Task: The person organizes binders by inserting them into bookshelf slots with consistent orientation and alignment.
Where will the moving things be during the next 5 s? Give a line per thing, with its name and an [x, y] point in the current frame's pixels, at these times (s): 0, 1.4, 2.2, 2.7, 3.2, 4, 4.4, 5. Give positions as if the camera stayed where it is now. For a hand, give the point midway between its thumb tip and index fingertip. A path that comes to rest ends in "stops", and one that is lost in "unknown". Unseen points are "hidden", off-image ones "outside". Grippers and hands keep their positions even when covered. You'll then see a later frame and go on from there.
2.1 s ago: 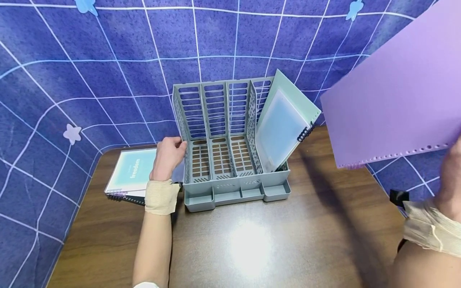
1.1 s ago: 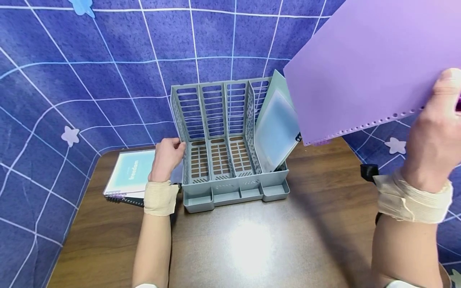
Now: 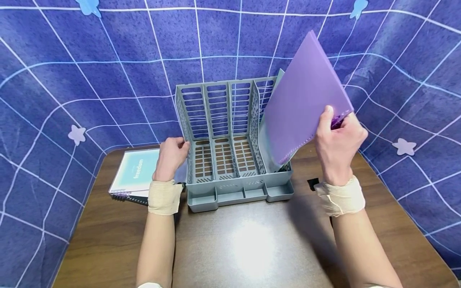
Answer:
large purple binder: [304, 100] [285, 122] stops
right hand: [323, 115] [297, 133] [305, 130] [315, 133] [318, 138] [295, 161] [281, 176] [275, 183]

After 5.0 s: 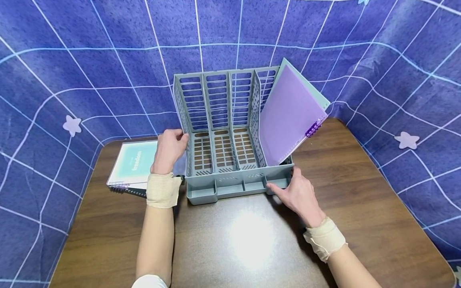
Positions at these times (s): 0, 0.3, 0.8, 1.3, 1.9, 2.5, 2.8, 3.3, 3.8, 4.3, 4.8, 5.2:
light blue translucent binder: [138, 162] [138, 162] [138, 162] [138, 162] [138, 162] [138, 162] [138, 162] [138, 162] [150, 159] [149, 159] [147, 153] [154, 137]
left hand: [183, 137] [182, 138] [183, 136] [173, 132] [146, 138] [153, 167] [168, 170] [177, 169] [176, 168] [172, 168] [159, 160] [138, 150]

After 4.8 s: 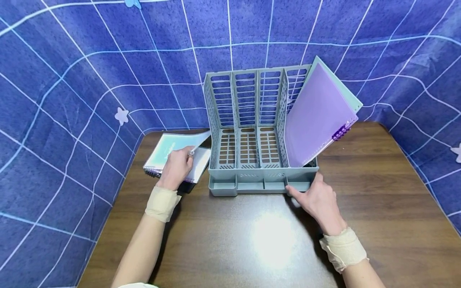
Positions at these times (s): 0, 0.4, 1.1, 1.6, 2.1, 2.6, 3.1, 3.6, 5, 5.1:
light blue translucent binder: [176, 145] [183, 131] [161, 127] [153, 108] [158, 94] [207, 90] [261, 96] [276, 101] [294, 104] [294, 104]
left hand: [188, 152] [170, 141] [135, 125] [116, 114] [112, 108] [161, 100] [216, 99] [242, 96] [284, 116] [287, 117]

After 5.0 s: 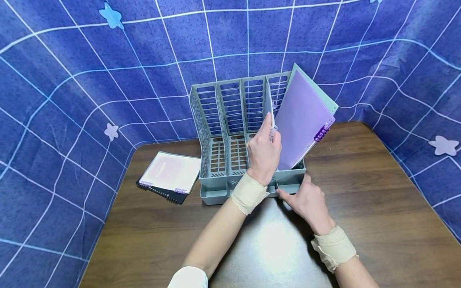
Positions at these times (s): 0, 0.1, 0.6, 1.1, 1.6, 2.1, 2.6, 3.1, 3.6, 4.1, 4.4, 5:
light blue translucent binder: [270, 110] [271, 109] [272, 110] [267, 126] stops
small pale pink binder with purple rings: [170, 172] [170, 172] [170, 172] [170, 172] [170, 172] [170, 172] [170, 172] [170, 172] [170, 172] [170, 172] [153, 168] [152, 168]
left hand: [267, 121] [270, 122] [273, 123] [272, 123] [258, 125] [207, 125] [177, 146] [181, 177] [182, 182] [183, 182] [184, 180] [178, 176]

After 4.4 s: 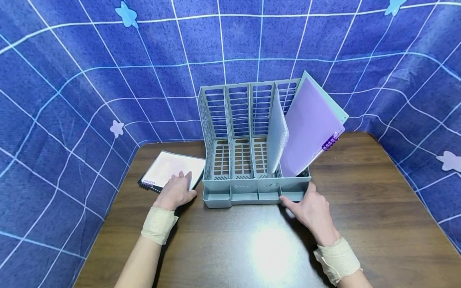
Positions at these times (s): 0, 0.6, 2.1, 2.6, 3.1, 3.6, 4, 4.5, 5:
small pale pink binder with purple rings: [174, 169] [172, 169] [155, 133] [155, 119] [161, 108] [166, 100] [184, 99] [210, 100] [225, 101]
left hand: [188, 181] [181, 177] [135, 140] [131, 130] [136, 120] [141, 116] [161, 115] [188, 114] [203, 112]

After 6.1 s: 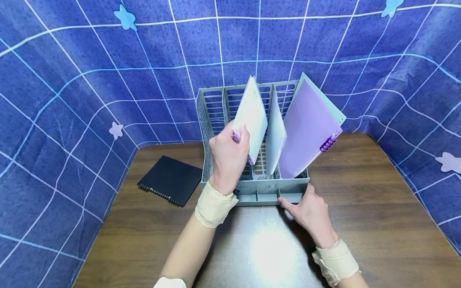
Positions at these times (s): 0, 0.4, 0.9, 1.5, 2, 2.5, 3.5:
small pale pink binder with purple rings: [252, 118] [257, 121] [260, 125] [265, 131] [268, 134] [275, 140] [276, 141]
left hand: [239, 126] [246, 124] [251, 127] [257, 135] [261, 137] [268, 142] [269, 151]

